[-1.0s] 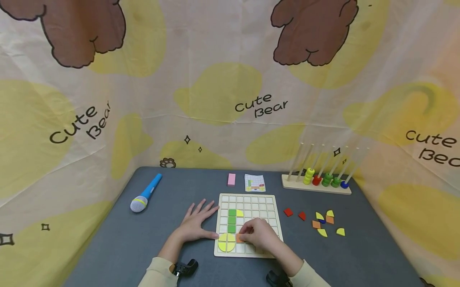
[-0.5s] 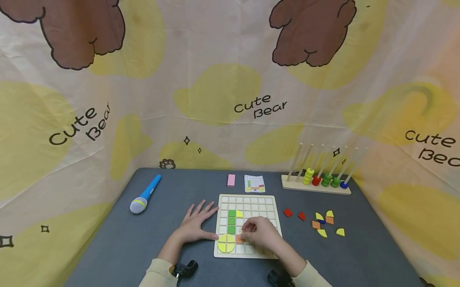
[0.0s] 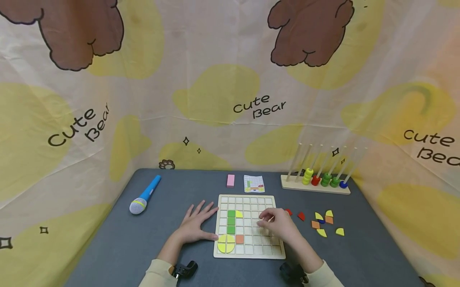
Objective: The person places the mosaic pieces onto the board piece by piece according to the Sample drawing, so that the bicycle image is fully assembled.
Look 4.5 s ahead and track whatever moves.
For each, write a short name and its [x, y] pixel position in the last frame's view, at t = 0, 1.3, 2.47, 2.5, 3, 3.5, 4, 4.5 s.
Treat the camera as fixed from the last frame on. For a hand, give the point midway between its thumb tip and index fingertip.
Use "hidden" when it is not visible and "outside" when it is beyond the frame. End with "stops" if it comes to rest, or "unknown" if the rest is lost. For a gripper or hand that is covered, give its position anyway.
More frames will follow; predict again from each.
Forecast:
orange square tile: [316, 225] hidden [312, 222] [311, 221] [291, 218] [272, 225] [261, 232] [253, 239]
right hand: [256, 222] [304, 217] [310, 222] [309, 222] [289, 218] [270, 224] [258, 232] [250, 238]

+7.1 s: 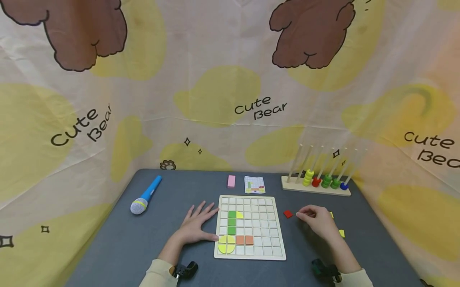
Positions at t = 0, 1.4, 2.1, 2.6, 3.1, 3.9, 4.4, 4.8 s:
orange square tile: hidden [329, 221] [329, 222] [320, 212] [303, 209] [280, 213] [270, 221] [262, 231]
right hand: [296, 215] [327, 218] [327, 222] [318, 214] [302, 210] [279, 215] [267, 221] [259, 231]

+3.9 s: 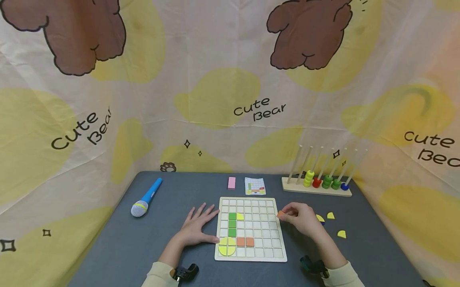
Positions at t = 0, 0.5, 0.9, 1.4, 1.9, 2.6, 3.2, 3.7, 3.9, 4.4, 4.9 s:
orange square tile: [280, 214] [270, 222] [262, 232] [258, 238] stops
right hand: [279, 216] [267, 222] [260, 232] [255, 238] [254, 243] [262, 236] [282, 220] [303, 211] [310, 211] [317, 216] [316, 218]

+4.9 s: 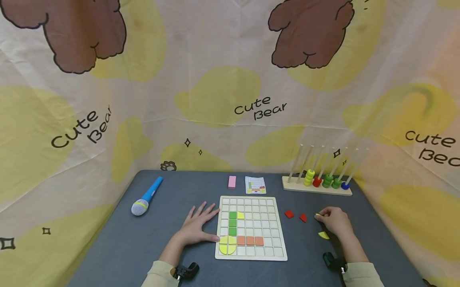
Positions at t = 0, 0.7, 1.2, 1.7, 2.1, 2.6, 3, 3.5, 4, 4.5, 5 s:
yellow quarter-circle tile: [318, 216] [312, 207] [298, 209] [286, 214] [288, 219] [290, 225] stops
red quarter-circle tile: [303, 218] [303, 218] [303, 218] hidden hidden hidden hidden [302, 214] [283, 215] [270, 230] [267, 234]
right hand: [317, 217] [309, 209] [293, 209] [283, 214] [285, 220] [294, 216] [301, 215] [299, 217] [279, 218] [267, 228] [262, 231]

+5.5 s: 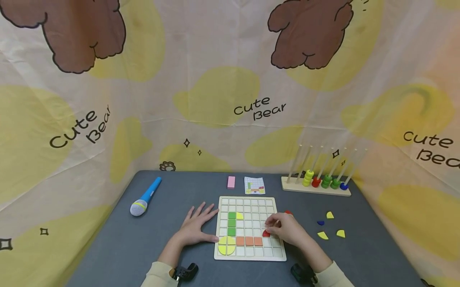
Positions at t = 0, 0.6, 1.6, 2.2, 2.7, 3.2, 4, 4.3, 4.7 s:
red square tile: [288, 212] hidden [287, 214] [290, 209] [279, 220] [274, 230] stops
right hand: [264, 229] [280, 216] [284, 216] [285, 211] [277, 220] [271, 229] [271, 232] [278, 225] [286, 221]

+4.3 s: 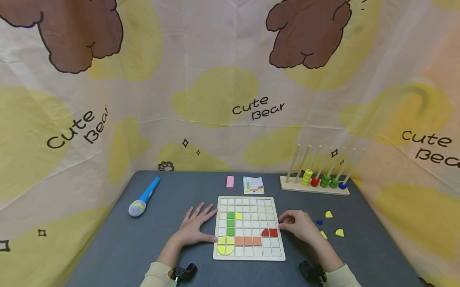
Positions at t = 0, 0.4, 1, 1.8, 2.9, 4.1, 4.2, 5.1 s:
yellow quarter-circle tile: [288, 225] [288, 225] [290, 224] [283, 220] [266, 241] stops
right hand: [277, 225] [285, 220] [286, 226] [279, 222] [263, 239] [279, 228] [283, 227] [315, 235]

